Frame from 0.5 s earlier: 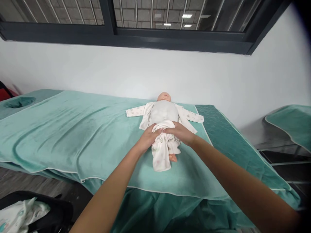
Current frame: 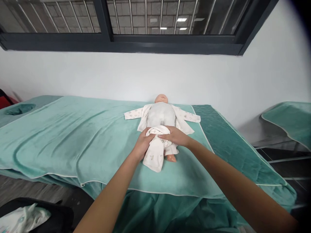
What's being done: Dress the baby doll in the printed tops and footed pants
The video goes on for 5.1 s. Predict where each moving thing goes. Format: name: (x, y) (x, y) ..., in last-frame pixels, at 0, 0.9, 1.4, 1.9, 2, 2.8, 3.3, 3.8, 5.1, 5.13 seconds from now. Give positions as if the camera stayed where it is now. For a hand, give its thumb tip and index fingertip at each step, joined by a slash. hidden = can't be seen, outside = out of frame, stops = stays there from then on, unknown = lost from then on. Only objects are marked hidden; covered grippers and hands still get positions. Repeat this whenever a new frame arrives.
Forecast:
white printed baby pants: (158, 146) (170, 159) (162, 163) (160, 155) (159, 155) (156, 144) (157, 144) (159, 142) (158, 136) (158, 136)
left hand: (157, 134)/(156, 130) (162, 155)/(161, 152) (151, 156)/(151, 159) (151, 145)/(151, 147) (150, 143)/(150, 143) (148, 130)/(148, 128) (149, 153)/(149, 153) (146, 142)/(147, 142) (150, 114)/(146, 115) (149, 113)/(146, 115)
right hand: (159, 136)/(156, 132) (163, 145)/(161, 141) (155, 153)/(161, 147) (158, 142)/(159, 143) (158, 141)/(158, 142) (155, 134)/(155, 133) (159, 141)/(159, 140) (160, 134)/(160, 134) (169, 122)/(177, 126) (170, 123)/(178, 126)

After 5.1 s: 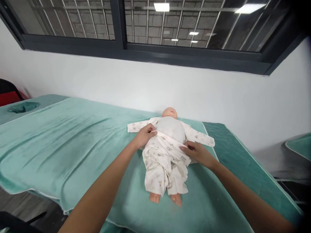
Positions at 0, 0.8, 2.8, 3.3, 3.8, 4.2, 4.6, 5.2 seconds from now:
right hand: (182, 147)/(190, 153) (180, 130)/(182, 136) (182, 138)/(181, 134) (183, 138)/(181, 133) (181, 141)/(181, 134) (181, 140)/(182, 135) (182, 137)/(181, 134) (182, 136)/(182, 135)

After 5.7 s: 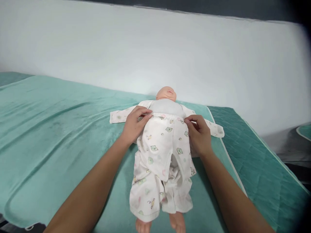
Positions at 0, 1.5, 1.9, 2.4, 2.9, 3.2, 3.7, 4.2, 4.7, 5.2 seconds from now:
white printed baby pants: (163, 162) (162, 163) (162, 156) (162, 151) (163, 148) (166, 146) (163, 150) (164, 148) (166, 150) (172, 151)
left hand: (150, 115)/(152, 113) (155, 111)/(153, 113) (158, 108)/(157, 110) (157, 100)/(154, 104) (157, 100)/(155, 103) (155, 99)/(155, 101) (153, 109)/(159, 103) (144, 135)/(148, 127) (146, 153)/(153, 143) (158, 152)/(157, 144)
right hand: (187, 121)/(186, 121) (176, 123)/(181, 123) (178, 116)/(181, 120) (175, 101)/(179, 107) (175, 103)/(177, 109) (174, 100)/(178, 105) (177, 105)/(172, 104) (188, 122)/(185, 114) (186, 157)/(178, 150) (177, 162)/(173, 154)

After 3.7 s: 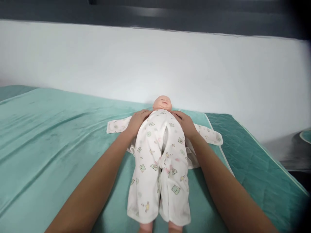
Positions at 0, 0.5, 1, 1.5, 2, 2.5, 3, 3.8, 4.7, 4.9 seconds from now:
white printed baby pants: (160, 162) (161, 160) (162, 163) (167, 164) (166, 164) (162, 168) stops
left hand: (150, 119)/(156, 112) (141, 146)/(145, 137) (142, 166)/(149, 154) (154, 165)/(153, 156) (142, 161)/(143, 158) (122, 160)/(124, 155) (117, 156)/(115, 155) (112, 164)/(115, 151) (131, 222)/(133, 209) (133, 220)/(134, 216)
right hand: (174, 114)/(168, 114) (185, 132)/(181, 123) (184, 169)/(175, 161) (174, 176)/(169, 166) (177, 176)/(171, 163) (175, 182)/(170, 165) (172, 183)/(167, 163) (198, 172)/(191, 172) outside/(181, 226) (185, 229)/(179, 224)

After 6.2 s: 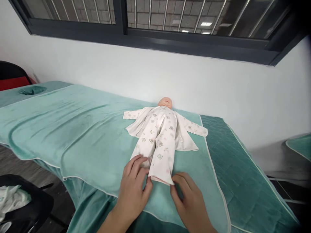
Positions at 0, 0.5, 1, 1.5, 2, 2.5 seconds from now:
white printed baby pants: (158, 142) (156, 142) (157, 134) (157, 134) (158, 136) (157, 138)
left hand: (148, 177)/(152, 174) (148, 118)/(151, 117) (157, 106)/(156, 108) (157, 105)/(155, 108) (155, 103)/(154, 104) (156, 106)/(160, 107)
right hand: (173, 185)/(169, 183) (178, 129)/(177, 129) (168, 107)/(170, 111) (169, 109)/(170, 113) (171, 107)/(173, 110) (170, 108)/(168, 109)

